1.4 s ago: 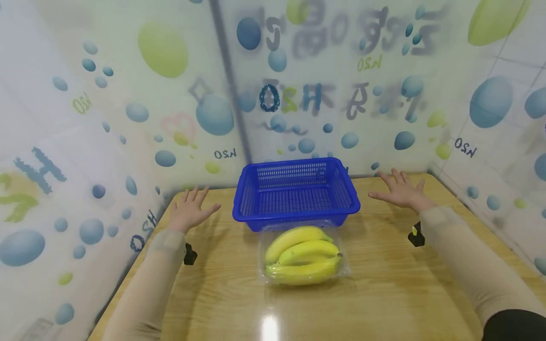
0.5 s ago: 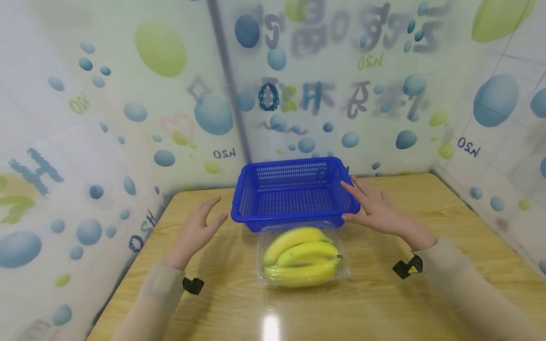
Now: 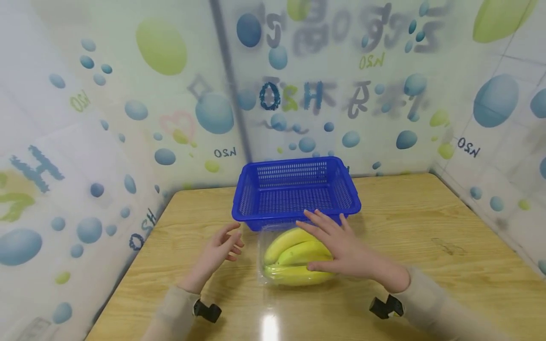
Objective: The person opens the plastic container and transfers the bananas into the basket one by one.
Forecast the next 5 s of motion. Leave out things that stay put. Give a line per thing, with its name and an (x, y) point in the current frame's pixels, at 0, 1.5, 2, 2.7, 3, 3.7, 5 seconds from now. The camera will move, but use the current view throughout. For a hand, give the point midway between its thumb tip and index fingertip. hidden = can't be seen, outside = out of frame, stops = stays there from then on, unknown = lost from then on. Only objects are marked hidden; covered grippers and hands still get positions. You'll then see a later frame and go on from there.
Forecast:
left hand: (236, 229) (254, 250) (255, 254) (254, 255) (255, 254) (254, 255) (254, 264)
right hand: (298, 244) (272, 266) (271, 266) (272, 264) (272, 263) (280, 259) (299, 215)

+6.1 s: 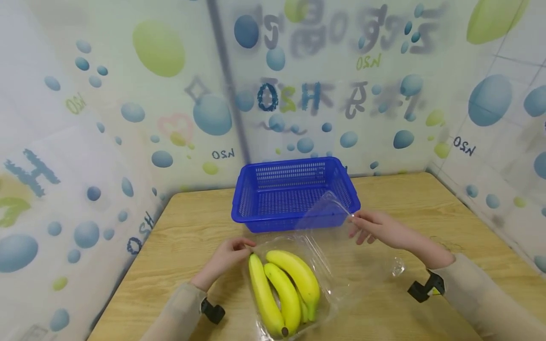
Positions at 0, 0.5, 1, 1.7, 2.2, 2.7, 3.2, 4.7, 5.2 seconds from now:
left hand: (248, 249) (249, 242) (246, 241) (243, 236) (244, 234) (246, 232) (239, 240) (237, 248) (238, 248)
right hand: (346, 223) (358, 244) (361, 261) (358, 258) (358, 255) (355, 252) (337, 242) (281, 269) (283, 273)

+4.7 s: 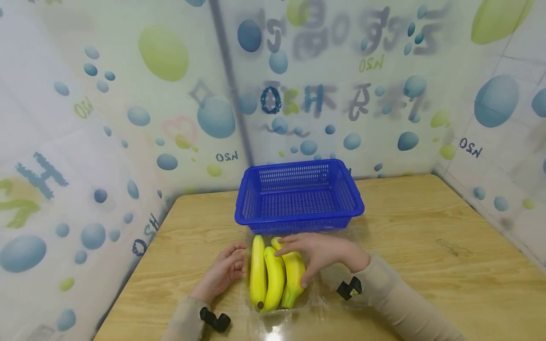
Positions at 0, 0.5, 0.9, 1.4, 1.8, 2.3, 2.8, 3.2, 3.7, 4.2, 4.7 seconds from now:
right hand: (284, 271) (286, 276) (289, 280) (287, 286) (289, 286) stops

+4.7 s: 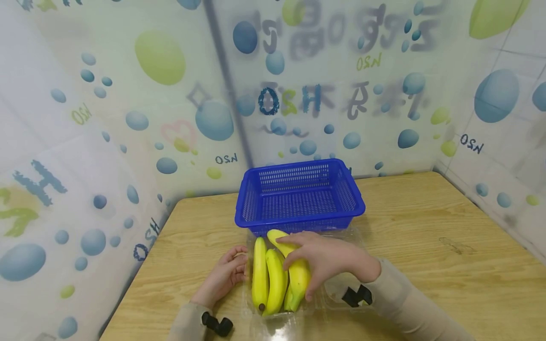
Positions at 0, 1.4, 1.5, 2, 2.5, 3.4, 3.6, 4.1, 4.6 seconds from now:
yellow banana: (299, 268) (302, 265) (302, 265) (302, 262) (303, 259) (308, 250) (307, 249) (310, 239) (312, 226)
right hand: (293, 286) (295, 282) (295, 281) (296, 279) (297, 275) (300, 268) (300, 267) (302, 256) (304, 244)

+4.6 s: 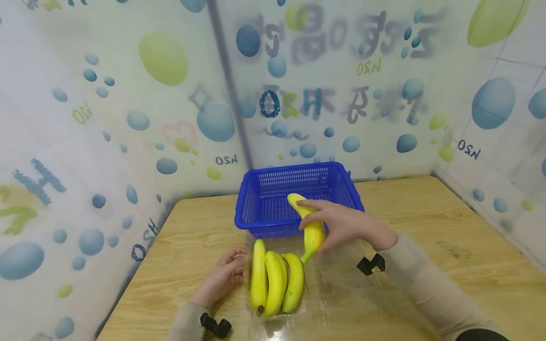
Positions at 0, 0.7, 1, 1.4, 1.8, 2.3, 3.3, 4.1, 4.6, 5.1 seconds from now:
yellow banana: (313, 228) (312, 217) (313, 211) (316, 203) (318, 198) (322, 195) (323, 190) (323, 184) (323, 189) (324, 194)
right hand: (305, 246) (304, 233) (305, 226) (307, 217) (309, 212) (311, 207) (313, 201) (313, 196) (314, 201) (315, 204)

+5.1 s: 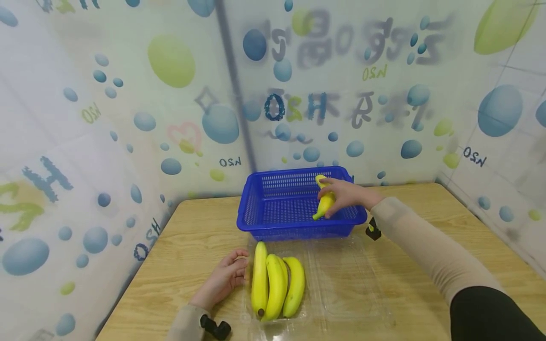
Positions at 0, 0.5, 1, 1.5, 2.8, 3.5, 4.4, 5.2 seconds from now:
right hand: (318, 208) (318, 211) (318, 213) (319, 215) (324, 220) (318, 210) (280, 254) (272, 284)

